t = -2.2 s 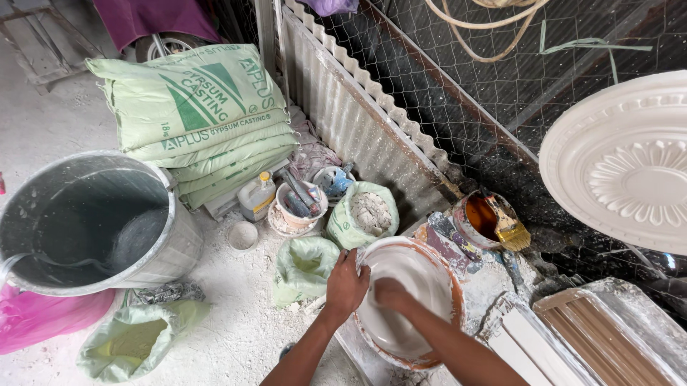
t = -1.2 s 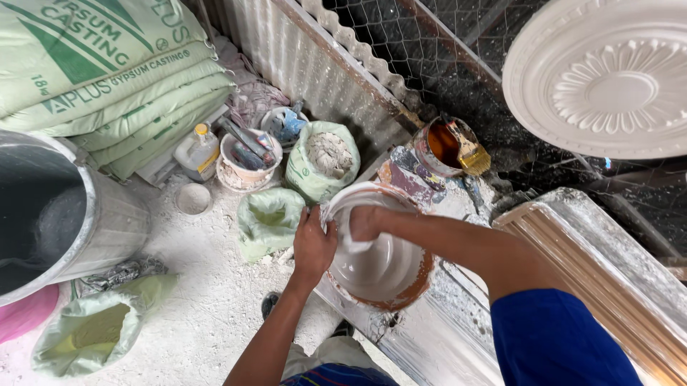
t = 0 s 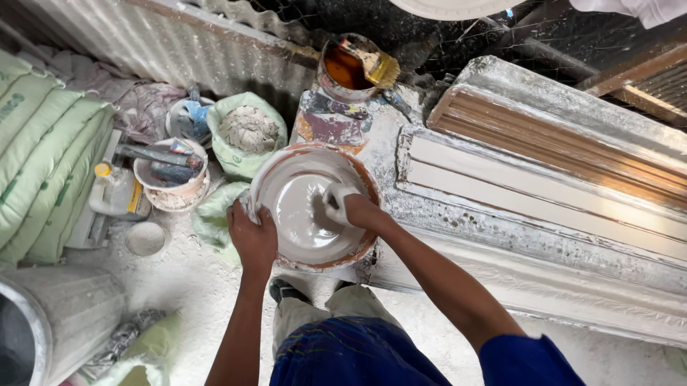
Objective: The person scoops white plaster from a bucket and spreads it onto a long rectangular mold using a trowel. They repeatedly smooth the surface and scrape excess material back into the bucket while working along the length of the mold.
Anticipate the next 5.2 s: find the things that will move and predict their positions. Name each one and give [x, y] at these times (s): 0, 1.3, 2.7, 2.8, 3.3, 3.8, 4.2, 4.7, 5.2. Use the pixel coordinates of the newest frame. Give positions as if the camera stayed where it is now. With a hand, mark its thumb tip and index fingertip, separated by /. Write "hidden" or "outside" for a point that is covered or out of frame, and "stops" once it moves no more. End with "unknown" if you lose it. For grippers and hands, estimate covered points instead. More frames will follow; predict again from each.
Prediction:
orange plaster-coated bucket: [315, 207] [311, 208] [325, 220] [326, 220] [326, 219] [333, 215] [349, 216] [390, 218] [465, 217]
left hand: [262, 210]/[243, 199] [265, 210]/[255, 215] [299, 234]/[295, 241] [298, 233]/[297, 245] [299, 231]/[298, 242] [310, 229]/[308, 240] [329, 229]/[326, 238] [379, 235]/[377, 244] [480, 234]/[478, 243]
right hand: [324, 206]/[326, 202] [357, 188]/[362, 194] [356, 198]/[355, 201] [356, 199]/[355, 201] [356, 196]/[356, 200] [362, 193]/[359, 195] [375, 194]/[373, 198] [411, 197]/[407, 201] [471, 195]/[467, 200]

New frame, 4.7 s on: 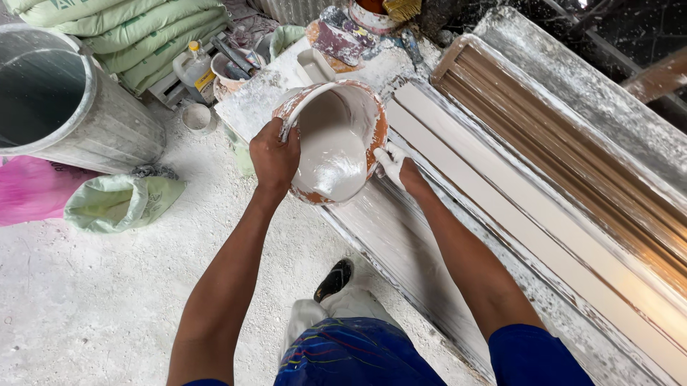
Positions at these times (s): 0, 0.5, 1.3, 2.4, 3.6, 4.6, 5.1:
orange plaster-coated bucket: [332, 143] [404, 185] [575, 326] outside outside outside outside
left hand: [293, 127]/[285, 132] [384, 179]/[375, 186] [590, 347]/[579, 359] outside outside outside outside
right hand: [376, 153]/[373, 158] [441, 190]/[437, 195] [589, 316]/[577, 316] outside outside outside outside

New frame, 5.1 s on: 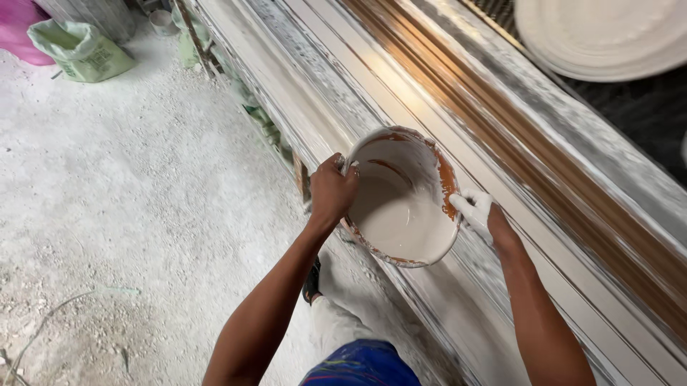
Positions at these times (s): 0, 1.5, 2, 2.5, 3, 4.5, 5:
orange plaster-coated bucket: [400, 196] [245, 0] outside outside outside outside outside
left hand: [353, 166]/[346, 165] outside outside outside outside [275, 0]/[280, 3] outside
right hand: [451, 200]/[452, 211] [288, 1]/[288, 12] outside outside outside outside outside

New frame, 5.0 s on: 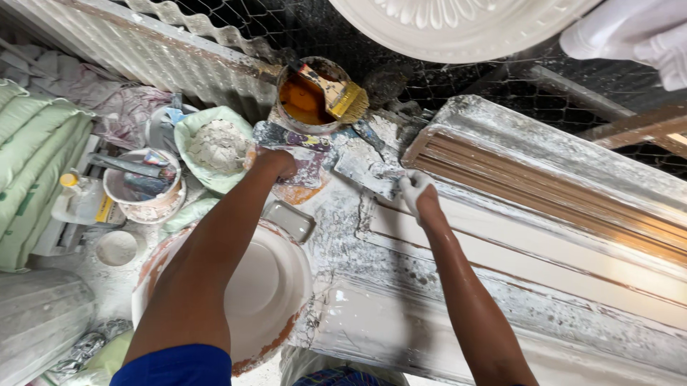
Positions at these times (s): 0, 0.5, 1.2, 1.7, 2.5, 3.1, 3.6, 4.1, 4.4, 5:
metal profile scraper: [368, 178] [375, 209] outside [334, 318] [345, 304] [356, 290] [362, 296] [402, 298] [437, 307] [539, 329]
left hand: [284, 173]/[280, 173] [366, 228]/[351, 206] outside [348, 353]/[340, 346] [351, 339]/[344, 333] [361, 335]/[351, 322] [373, 334]/[356, 328] [413, 342]/[401, 331] [448, 353]/[438, 343] [549, 367]/[539, 357]
right hand: [404, 179]/[400, 180] [408, 222]/[402, 224] [412, 324]/[399, 305] [395, 316]/[380, 292] [361, 279]/[357, 271] [367, 287]/[359, 252] [370, 301]/[360, 257] [406, 315]/[407, 255] [440, 327]/[441, 267] [540, 344]/[542, 290]

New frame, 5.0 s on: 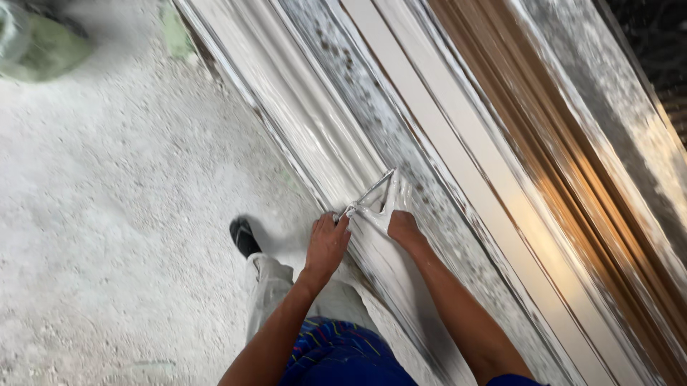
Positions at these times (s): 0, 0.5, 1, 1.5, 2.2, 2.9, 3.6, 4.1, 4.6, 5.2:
metal profile scraper: [367, 195] [449, 287] outside outside outside outside outside outside outside outside
left hand: [347, 233]/[346, 215] [427, 325]/[423, 309] outside outside outside outside outside outside outside outside
right hand: [358, 211]/[399, 168] [440, 301]/[481, 259] outside/[561, 379] outside outside outside outside outside outside outside

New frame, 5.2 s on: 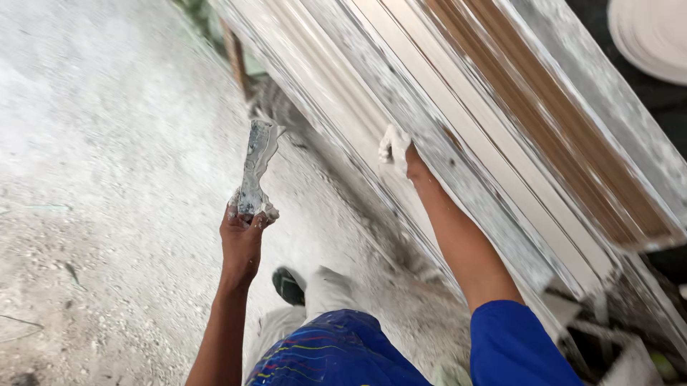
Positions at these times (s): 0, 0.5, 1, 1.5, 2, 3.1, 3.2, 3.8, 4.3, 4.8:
metal profile scraper: [257, 168] [111, 82] outside outside outside hidden hidden hidden hidden hidden
left hand: [265, 214]/[254, 191] [134, 120]/[118, 105] [18, 12]/[2, 1] outside outside outside outside outside outside outside
right hand: [386, 129]/[389, 146] [299, 43]/[299, 66] outside outside outside outside outside outside outside outside

